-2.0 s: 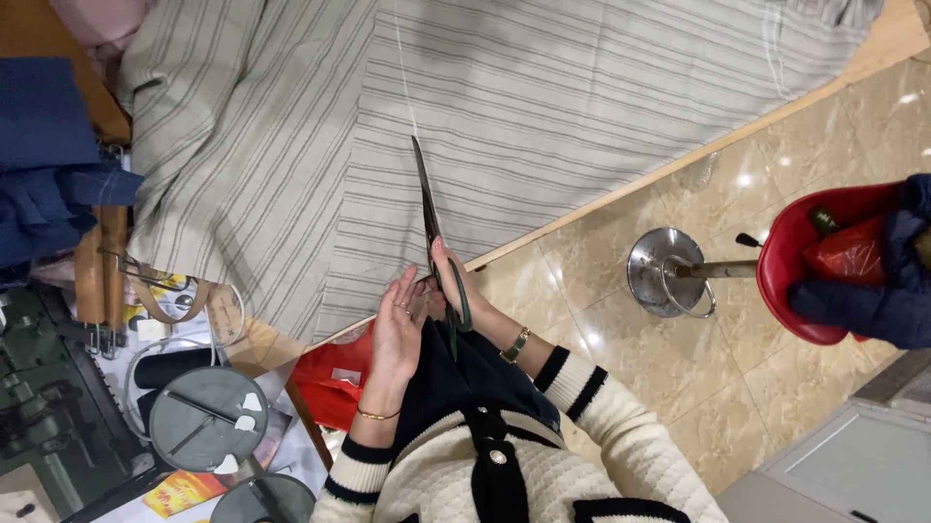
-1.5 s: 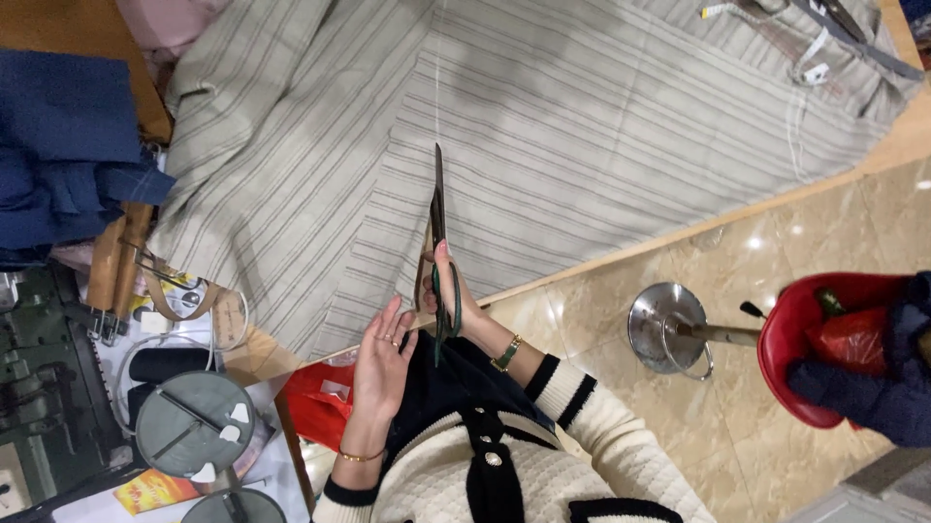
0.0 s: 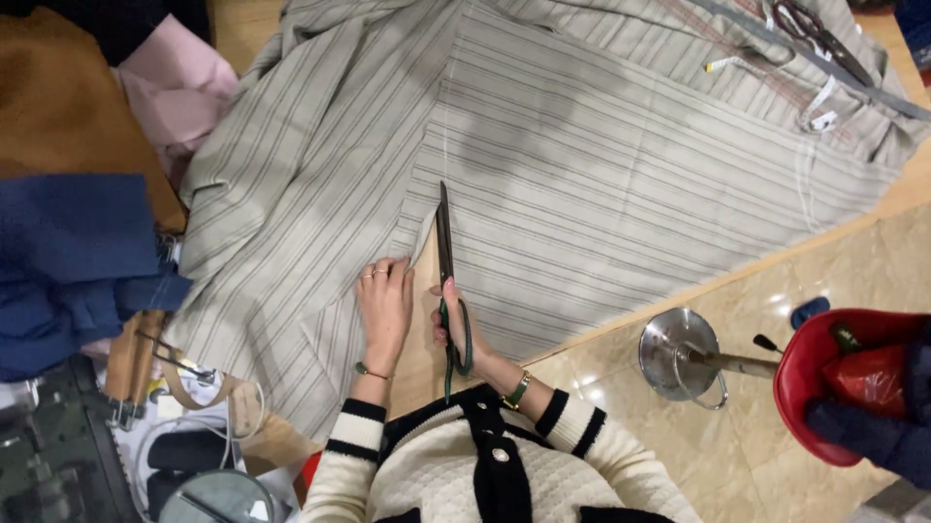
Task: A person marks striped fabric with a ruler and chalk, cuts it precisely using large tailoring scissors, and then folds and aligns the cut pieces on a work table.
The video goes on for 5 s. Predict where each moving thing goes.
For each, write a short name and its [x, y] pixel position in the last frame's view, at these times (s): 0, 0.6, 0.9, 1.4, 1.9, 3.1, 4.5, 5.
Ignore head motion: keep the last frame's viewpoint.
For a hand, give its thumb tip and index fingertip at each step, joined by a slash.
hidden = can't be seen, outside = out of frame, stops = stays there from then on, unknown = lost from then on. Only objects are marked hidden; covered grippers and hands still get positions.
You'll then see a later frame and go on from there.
green-handled tailoring scissors: [447, 279] [442, 256] [438, 230] [436, 204] [433, 193] [432, 144] [431, 88] [434, 95]
large grey striped fabric: [305, 203] [318, 171] [316, 166] [313, 160] [309, 162] [315, 142] [313, 140] [318, 125]
left hand: [414, 272]/[408, 263] [400, 269]/[401, 271] [398, 269]/[398, 269] [391, 268]/[392, 268] [386, 269]/[387, 269] [380, 270]/[379, 268] [379, 268]/[379, 266] [320, 238]/[324, 236]
right hand: [450, 276]/[431, 291] [446, 256]/[428, 274] [442, 229]/[425, 245] [439, 200]/[420, 223] [435, 186]/[418, 212] [432, 132]/[415, 159] [441, 73]/[418, 106] [437, 84]/[415, 114]

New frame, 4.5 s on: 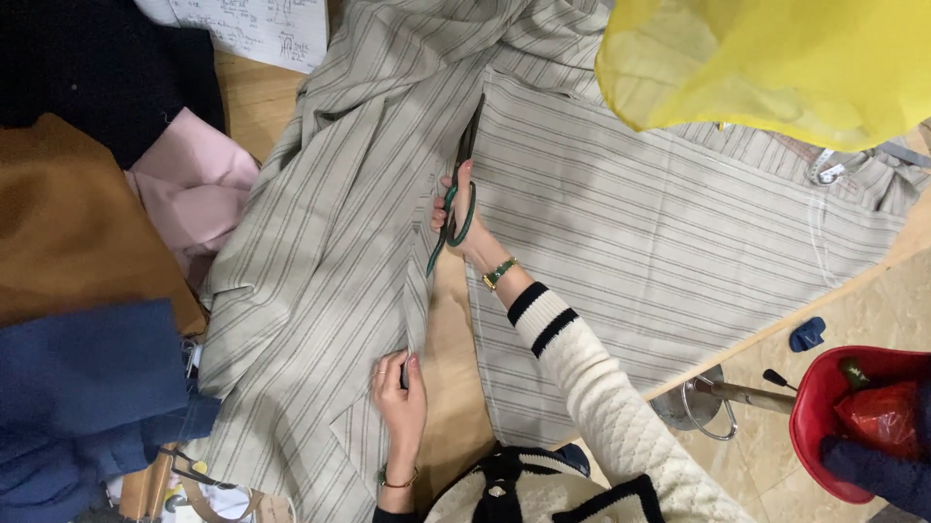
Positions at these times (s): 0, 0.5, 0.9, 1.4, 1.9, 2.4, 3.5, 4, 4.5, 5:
green-handled tailoring scissors: [461, 171] [462, 175] [470, 151] [468, 149] [469, 144] [473, 144] [715, 429] [846, 453] [876, 358] [928, 271]
large grey striped fabric: [342, 232] [345, 217] [349, 216] [348, 214] [350, 213] [353, 215] [677, 75] stops
grey striped fabric panel: [640, 247] [640, 247] [640, 247] [640, 247] [640, 247] [640, 247] [640, 247] [642, 247] [660, 205] [635, 192]
left hand: [412, 358]/[412, 355] [350, 331]/[353, 326] [346, 324]/[350, 319] [343, 317]/[346, 313] [338, 320]/[342, 315] [340, 318]/[344, 313] [581, 404]/[578, 398] [634, 363]/[625, 359] [665, 279]/[659, 280] [694, 160]/[662, 131]
right hand: [472, 159]/[446, 187] [468, 169]/[440, 189] [479, 140]/[446, 161] [473, 137]/[444, 159] [474, 131]/[447, 154] [477, 128]/[454, 154] [738, 449]/[688, 425] [872, 472]/[817, 444] [906, 373]/[847, 354] [930, 280]/[906, 268]

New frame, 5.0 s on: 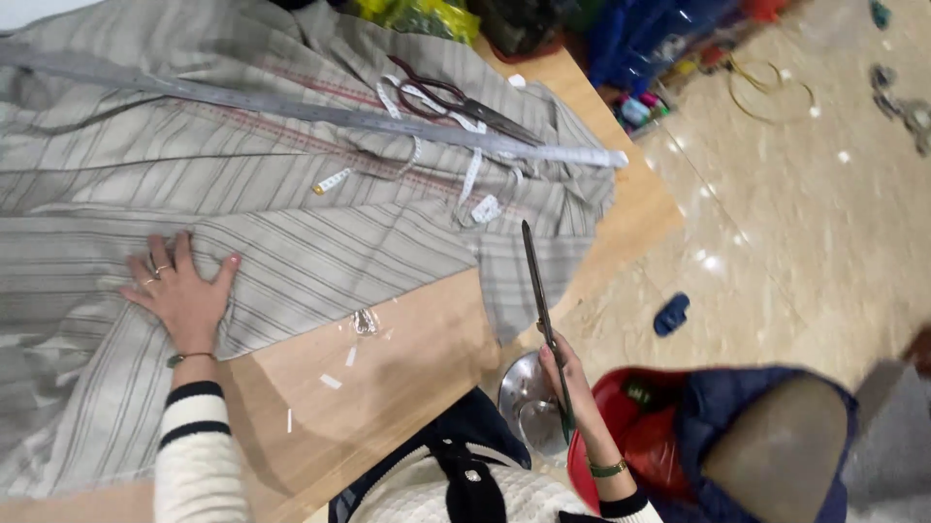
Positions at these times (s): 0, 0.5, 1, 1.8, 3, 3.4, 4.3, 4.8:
green-handled tailoring scissors: [547, 331] [455, 140] [271, 107] [247, 257] [126, 319] [152, 311] [124, 331] [137, 338]
grey striped fabric panel: [182, 312] [238, 382] [227, 408] [229, 446] [221, 442] stops
left hand: [237, 259]/[181, 235] [346, 350]/[305, 324] [304, 357]/[252, 347] [236, 360]/[192, 357] [149, 356]/[85, 358] [144, 357]/[79, 360] stops
right hand: [541, 346]/[535, 327] [473, 171]/[471, 141] [280, 124]/[287, 104] [262, 274]/[257, 253] [127, 320]/[173, 325] [146, 316]/[178, 313] [120, 335]/[175, 337] [127, 339]/[181, 344]

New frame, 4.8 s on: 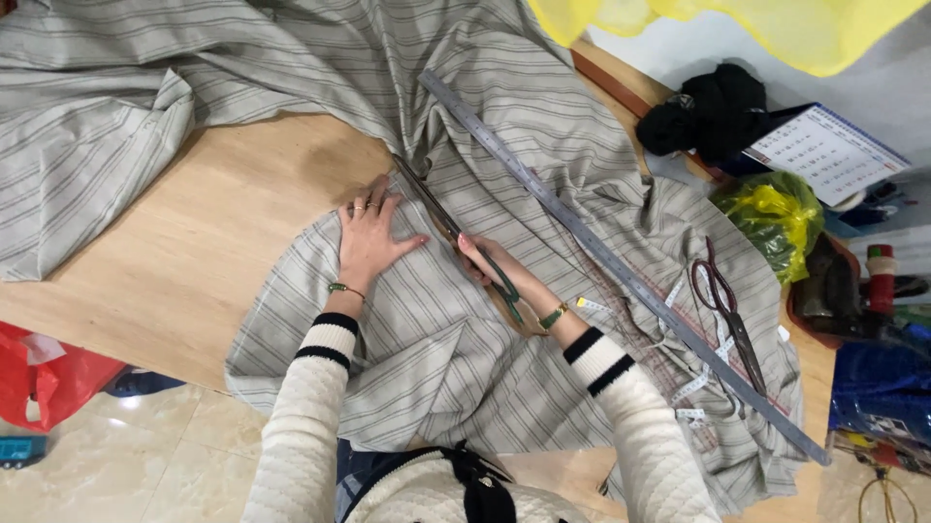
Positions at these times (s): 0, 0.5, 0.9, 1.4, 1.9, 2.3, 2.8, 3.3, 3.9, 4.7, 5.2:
green-handled tailoring scissors: [457, 235] [621, 303] [708, 253] [661, 151] stops
large grey striped fabric: [400, 87] [400, 87] [400, 87] [400, 87] [400, 87] [400, 87] [400, 87] [400, 87] [400, 87] [533, 130] [536, 200]
grey striped fabric panel: [393, 327] [423, 334] [481, 365] [484, 362] [485, 358] [483, 351] [480, 362] [457, 358] [373, 284] [377, 252] [377, 252]
white measuring tape: [695, 370] [695, 370] [695, 370] [695, 370] [695, 370] [695, 370] [695, 370] [695, 370] [695, 370] [695, 370] [750, 348]
clear ruler with red markings: [640, 327] [640, 327] [640, 327] [640, 327] [640, 327] [640, 327] [640, 327] [640, 327] [640, 327] [640, 327] [620, 269]
left hand: [429, 239]/[399, 199] [440, 246]/[435, 228] [530, 340]/[522, 303] [486, 379]/[452, 338] [487, 376]/[453, 338] [485, 373]/[452, 336] [486, 371]/[453, 338] [470, 330]/[435, 303] [384, 248]/[348, 213] [522, 280]/[508, 237] [471, 260]/[467, 255]
right hand: [457, 233]/[461, 261] [606, 325]/[618, 302] [700, 279]/[715, 248] [663, 180]/[676, 148] [683, 166]/[688, 145] [692, 158]/[697, 142] [638, 250]/[640, 225] [599, 339]/[607, 316] [581, 362]/[584, 343] [647, 377]/[658, 351] [673, 344]/[685, 328]

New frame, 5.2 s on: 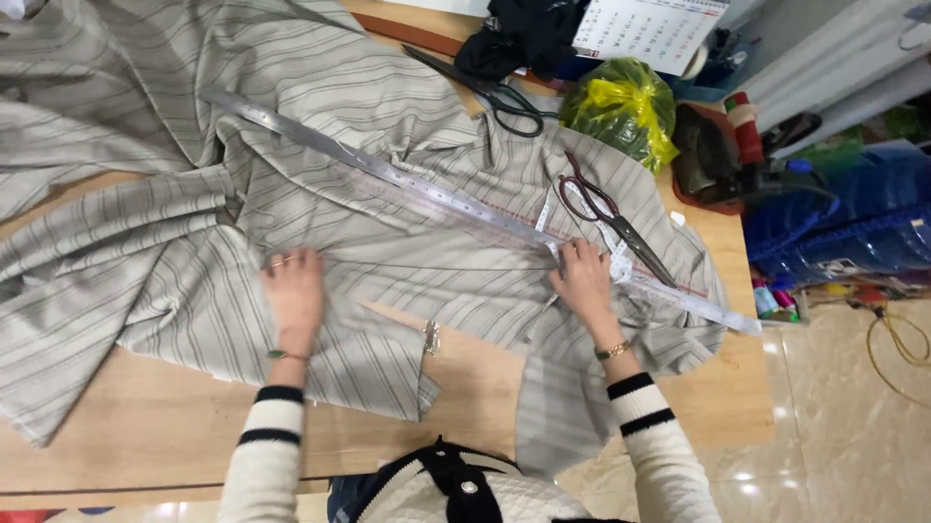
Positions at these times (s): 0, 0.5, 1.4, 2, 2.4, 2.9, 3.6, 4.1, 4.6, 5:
large grey striped fabric: [335, 182] [287, 215] [288, 202] [297, 184] [245, 189] [232, 185] [237, 147] [237, 147] [265, 153] [249, 166]
grey striped fabric panel: [189, 298] [121, 313] [113, 341] [113, 341] [113, 341] [117, 338] [97, 390] [325, 395] [710, 117] [637, 112]
long steel ruler: [473, 211] [436, 220] [455, 196] [470, 137] [490, 151] [471, 154] [462, 145] stops
dark red-handled scissors: [615, 224] [584, 228] [559, 218] [548, 200] [555, 190] [572, 209] [572, 199] stops
white measuring tape: [611, 250] [512, 221] [614, 244] [558, 188] [564, 200] [586, 198] stops
clear ruler with red markings: [465, 218] [430, 212] [506, 199] [520, 150] [526, 171] [506, 186] [476, 184] [476, 184] [476, 184] [528, 176]
left hand: [320, 264]/[312, 261] [200, 308]/[189, 317] [344, 280]/[312, 255] [261, 266]/[225, 237] [278, 322]/[248, 291] [111, 376]/[64, 360] [63, 375]/[4, 360] [140, 358]/[175, 344] [277, 295]/[276, 272] [231, 322]/[221, 310]
right hand: [556, 272]/[560, 252] [539, 276]/[541, 240] [540, 235]/[548, 209] [555, 186]/[569, 168] [560, 191]/[577, 177] [492, 199]/[516, 166] [95, 483]/[73, 385] [343, 387]/[364, 338] [695, 117]/[681, 104] [493, 159]/[499, 132]

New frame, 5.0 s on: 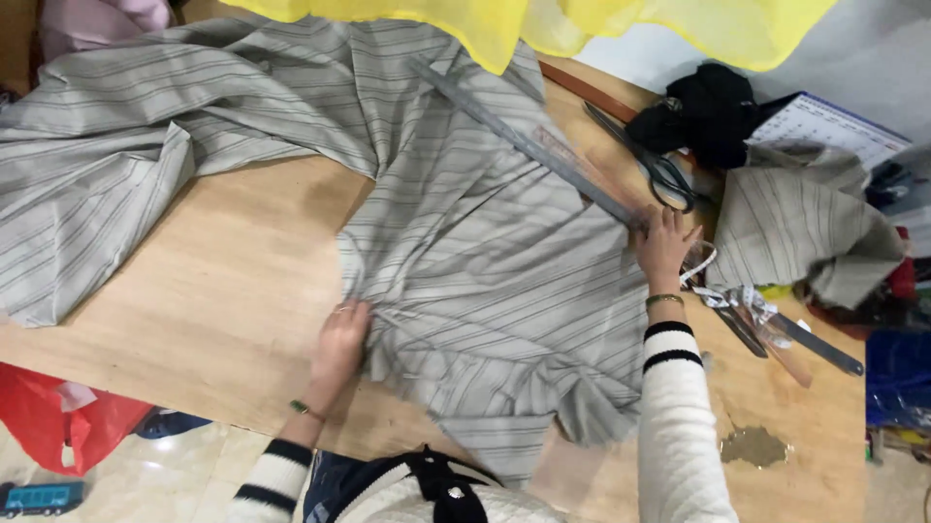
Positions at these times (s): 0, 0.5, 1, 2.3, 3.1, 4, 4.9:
large grey striped fabric: [422, 182] [387, 198] [377, 203] [327, 181] [431, 252] [476, 262] [400, 261]
long steel ruler: [626, 215] [642, 203] [628, 206] [655, 227] stops
clear ruler with red markings: [684, 261] [682, 252] [687, 292] stops
left hand: [372, 318]/[369, 305] [286, 321]/[282, 316] [299, 315]/[293, 309] [331, 378]/[345, 365] [343, 329]/[344, 312] [256, 60]/[265, 39] [146, 183]/[136, 170]
right hand: [636, 230]/[650, 207] [642, 213]/[655, 200] [617, 220]/[643, 193] [365, 311]/[387, 274] [540, 335]/[557, 328] [694, 377]/[701, 355] [516, 284]/[528, 255]

